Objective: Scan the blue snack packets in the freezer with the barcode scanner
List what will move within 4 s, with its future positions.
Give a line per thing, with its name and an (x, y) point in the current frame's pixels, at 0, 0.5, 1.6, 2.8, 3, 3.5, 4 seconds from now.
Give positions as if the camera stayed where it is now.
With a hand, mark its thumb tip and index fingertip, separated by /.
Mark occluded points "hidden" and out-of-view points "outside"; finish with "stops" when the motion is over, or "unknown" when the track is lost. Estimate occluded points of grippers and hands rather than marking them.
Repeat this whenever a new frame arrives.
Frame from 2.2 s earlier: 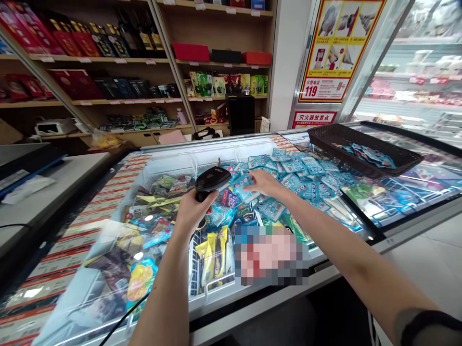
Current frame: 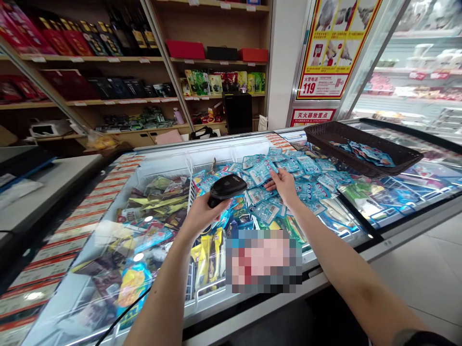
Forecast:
black barcode scanner: (227, 188) (198, 181) (192, 181) (215, 187) (219, 190) (219, 190) (212, 187)
blue snack packet: hidden hidden (223, 185) (249, 170) (247, 171) (246, 171) (256, 169)
left hand: (230, 203)/(225, 207) (204, 194)/(202, 201) (199, 193)/(198, 202) (219, 202)/(214, 208) (223, 204)/(217, 210) (223, 204)/(217, 211) (217, 201)/(212, 207)
right hand: (272, 171)/(270, 174) (272, 174)/(274, 164) (221, 184)/(228, 180) (258, 172)/(263, 170) (256, 172)/(262, 169) (256, 172)/(260, 170) (264, 169)/(267, 163)

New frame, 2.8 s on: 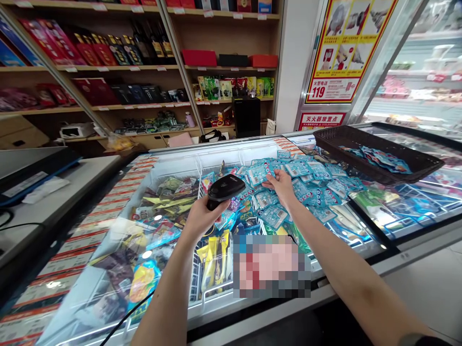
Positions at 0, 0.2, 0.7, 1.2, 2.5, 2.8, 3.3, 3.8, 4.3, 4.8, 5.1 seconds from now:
black barcode scanner: (225, 189) (229, 192) (229, 192) (223, 189) (197, 194) (196, 190) (195, 196) (195, 196) (195, 195) (241, 170) (296, 166)
left hand: (229, 204)/(224, 210) (233, 207)/(227, 212) (233, 206)/(227, 213) (227, 203)/(222, 208) (209, 205)/(191, 193) (205, 197)/(184, 177) (237, 195)/(209, 167) (237, 199)/(221, 173) (196, 212)/(183, 199) (241, 194)/(217, 172) (288, 205)/(286, 186)
right hand: (267, 175)/(272, 174) (265, 175)/(271, 173) (265, 176)/(269, 173) (273, 172)/(276, 167) (280, 172)/(285, 159) (270, 183)/(273, 157) (264, 190)/(270, 156) (262, 191)/(263, 164) (269, 179)/(262, 177) (257, 200)/(249, 180) (297, 171)/(279, 172)

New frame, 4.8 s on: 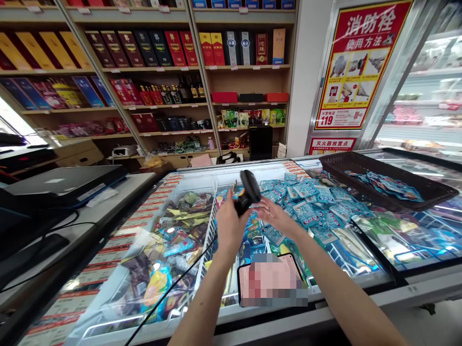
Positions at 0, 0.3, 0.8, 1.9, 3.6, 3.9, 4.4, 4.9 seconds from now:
black barcode scanner: (248, 189) (288, 189) (293, 198) (292, 197) (285, 208) (285, 207) (286, 207) (290, 206)
blue snack packet: hidden hidden hidden hidden (247, 199) (249, 200) (252, 202) (265, 197)
left hand: (248, 209)/(231, 190) (284, 220)/(284, 204) (252, 211)/(243, 199) unknown
right hand: (259, 214)/(255, 198) (293, 193)/(280, 192) (295, 204)/(288, 203) (291, 202)/(288, 203) (288, 221)/(289, 223) (288, 220)/(289, 223) (286, 218)/(288, 220) (289, 210)/(289, 213)

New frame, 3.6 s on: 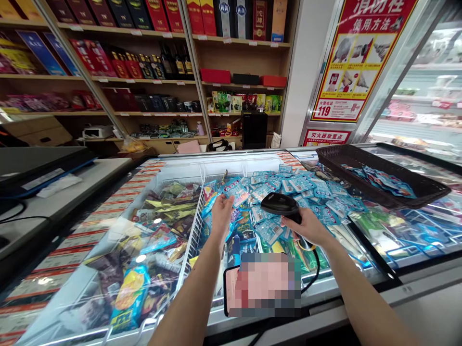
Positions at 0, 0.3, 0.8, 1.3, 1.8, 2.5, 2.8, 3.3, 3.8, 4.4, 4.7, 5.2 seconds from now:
black barcode scanner: (282, 206) (281, 205) (282, 204) (286, 202) (293, 203) (293, 201) (293, 201) (293, 201) (292, 203) (285, 196) (274, 199) (268, 208)
blue snack packet: (238, 193) (240, 195) (244, 197) (259, 192) (259, 192) hidden hidden hidden hidden hidden hidden hidden
right hand: (284, 220)/(285, 221) (284, 220)/(285, 223) (282, 217)/(283, 218) (285, 208)/(285, 210) (298, 200)/(305, 194) (277, 173)/(270, 197) (271, 177)/(267, 200) (270, 176)/(267, 199) (293, 206)/(305, 216) (280, 209)/(279, 205) (272, 213)/(270, 213) (274, 223)/(275, 225)

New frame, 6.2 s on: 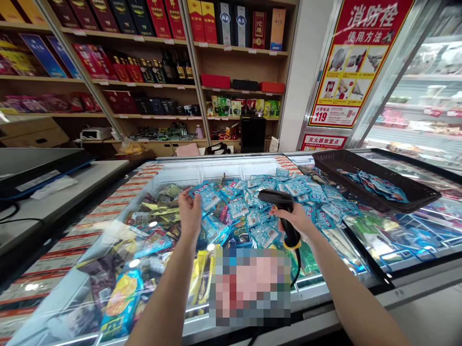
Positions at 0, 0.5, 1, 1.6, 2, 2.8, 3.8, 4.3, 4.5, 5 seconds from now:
black barcode scanner: (278, 202) (285, 201) (284, 201) (282, 199) (288, 193) (270, 208) (270, 208) (272, 205) (277, 203) (287, 197)
blue snack packet: (208, 198) (180, 213) stops
blue snack packet: hidden hidden hidden (237, 201) (237, 201) (238, 200) (237, 199) (234, 197) (206, 197) (194, 202)
left hand: (199, 195)/(192, 191) (167, 209)/(155, 201) (243, 211)/(235, 196) (237, 203)/(231, 191) (235, 200)/(228, 193) (234, 201)/(225, 194) (233, 200)/(225, 193) (230, 200)/(223, 192) (201, 199)/(192, 190) (189, 199)/(176, 189)
right hand: (274, 213)/(272, 211) (281, 208)/(279, 209) (281, 211)/(279, 211) (278, 208)/(277, 208) (283, 206)/(282, 204) (274, 223)/(277, 225) (274, 223)/(274, 225) (275, 219)/(275, 220) (277, 216)/(277, 216) (283, 204)/(283, 206)

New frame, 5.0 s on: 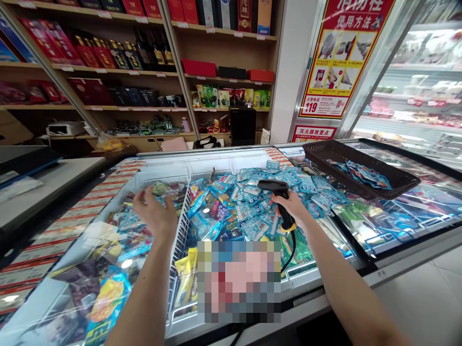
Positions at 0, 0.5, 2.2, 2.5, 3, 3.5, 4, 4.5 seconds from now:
black barcode scanner: (276, 190) (277, 188) (273, 190) (271, 191) (268, 194) (261, 197) (258, 199) (265, 194)
blue snack packet: (177, 200) (157, 208) stops
blue snack packet: hidden hidden hidden (210, 186) (221, 186) (222, 190) (224, 191) (187, 193)
left hand: (172, 197)/(156, 187) (244, 202)/(241, 188) unknown
right hand: (272, 198)/(272, 199) (274, 195)/(273, 198) (270, 199)/(269, 198) (270, 202)/(267, 201) (268, 205)/(265, 204) (263, 213)/(261, 211) (263, 215)/(262, 217) (265, 208)/(263, 207)

